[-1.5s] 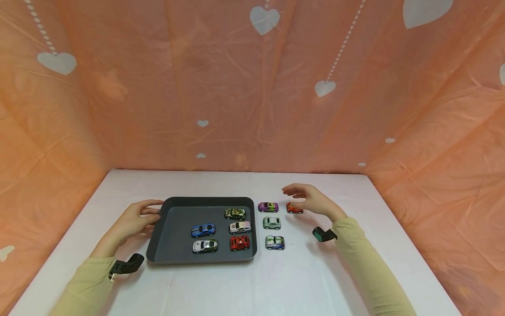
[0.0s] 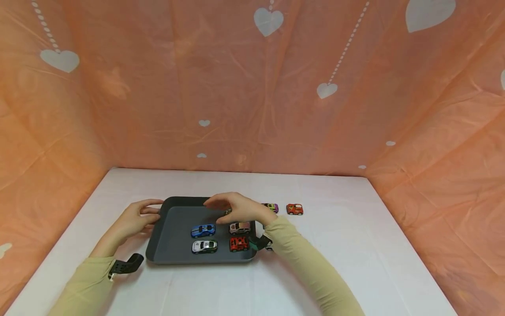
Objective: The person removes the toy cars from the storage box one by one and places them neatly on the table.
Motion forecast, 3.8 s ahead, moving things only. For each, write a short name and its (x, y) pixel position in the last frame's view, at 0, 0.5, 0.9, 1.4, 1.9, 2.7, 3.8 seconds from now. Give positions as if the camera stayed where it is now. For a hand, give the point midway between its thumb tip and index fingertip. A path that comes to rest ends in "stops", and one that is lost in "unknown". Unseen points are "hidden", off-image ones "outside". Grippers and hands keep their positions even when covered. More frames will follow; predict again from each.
blue toy car: (203, 230) (203, 230) (203, 230) (203, 230) (202, 231) (202, 231) (227, 219)
right hand: (207, 214) (201, 222) (200, 227) (199, 229) (199, 230) (200, 232) (223, 220)

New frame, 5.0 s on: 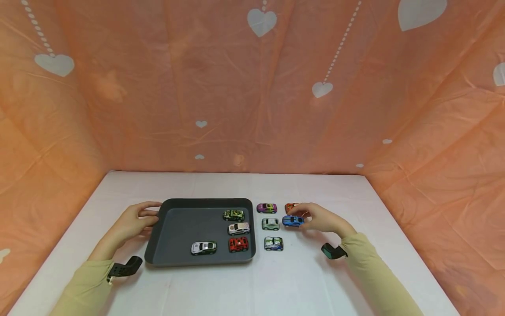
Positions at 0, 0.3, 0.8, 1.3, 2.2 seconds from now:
right hand: (290, 223) (295, 225) (296, 226) (296, 226) (281, 210)

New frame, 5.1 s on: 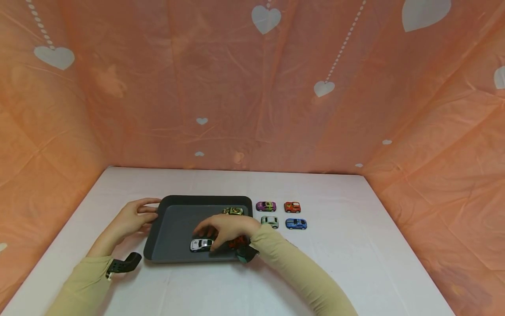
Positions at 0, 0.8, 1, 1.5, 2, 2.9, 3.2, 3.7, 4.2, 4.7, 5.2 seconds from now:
silver and green toy car: (202, 245) (202, 245) (202, 245) (202, 244) (202, 243) (206, 237) (217, 229) (250, 221) (279, 221) (294, 232) (302, 239)
right hand: (198, 243) (198, 246) (198, 246) (199, 244) (200, 245) (204, 238) (215, 230) (248, 222) (277, 222) (293, 232) (302, 239)

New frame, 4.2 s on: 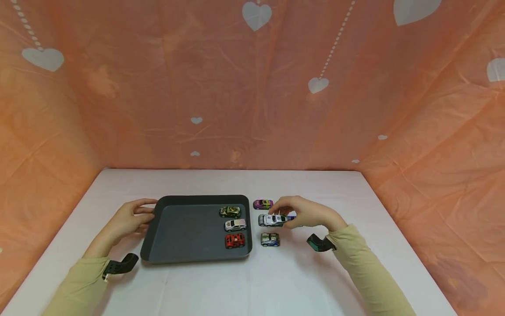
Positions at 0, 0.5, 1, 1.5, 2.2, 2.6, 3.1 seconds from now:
silver and green toy car: (275, 219) (290, 229) (299, 236) stops
right hand: (274, 220) (290, 230) (299, 237) (299, 240) (298, 239) (285, 221) (257, 207)

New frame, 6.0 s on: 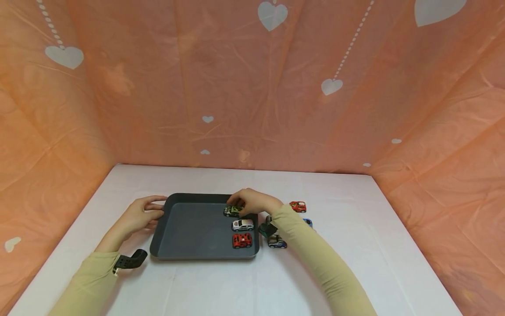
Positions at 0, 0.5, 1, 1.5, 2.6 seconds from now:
green camouflage toy car: (234, 211) (234, 212) (234, 211) (236, 209) (295, 196)
right hand: (229, 211) (231, 212) (231, 212) (235, 208) (293, 197)

